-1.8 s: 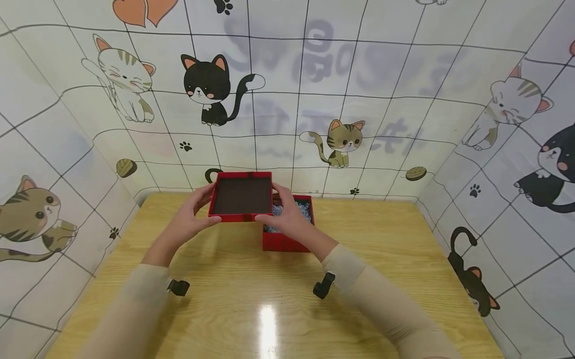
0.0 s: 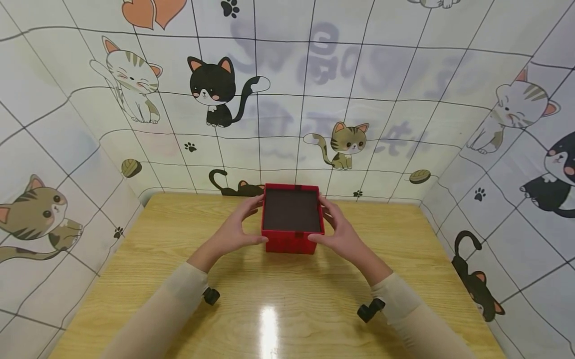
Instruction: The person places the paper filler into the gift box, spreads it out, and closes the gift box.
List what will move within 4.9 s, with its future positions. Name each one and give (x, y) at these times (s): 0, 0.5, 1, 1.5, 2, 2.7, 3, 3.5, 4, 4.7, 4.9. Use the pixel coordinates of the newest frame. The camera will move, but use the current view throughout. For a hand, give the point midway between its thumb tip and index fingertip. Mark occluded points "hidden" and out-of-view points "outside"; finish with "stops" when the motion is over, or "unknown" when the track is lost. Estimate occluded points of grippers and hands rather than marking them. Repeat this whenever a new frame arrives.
left hand: (270, 217) (270, 217) (270, 217) (267, 214) (266, 209) (266, 204) (268, 205) (272, 205) (273, 207) (275, 214) (275, 213)
right hand: (317, 216) (318, 220) (322, 218) (323, 218) (322, 216) (322, 213) (323, 211) (332, 201) (328, 206) (321, 214) (320, 213)

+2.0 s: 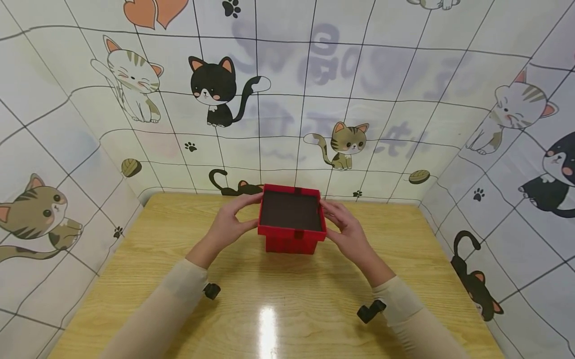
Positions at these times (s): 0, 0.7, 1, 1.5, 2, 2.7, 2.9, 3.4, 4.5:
red gift box lid with ribbon bow: (292, 212) (294, 211) (298, 202) (298, 206) (298, 210) (297, 211) (296, 210) (295, 207) (293, 212)
right hand: (322, 216) (323, 212) (323, 211) (332, 201) (328, 206) (321, 214) (320, 213) (318, 210) (313, 214)

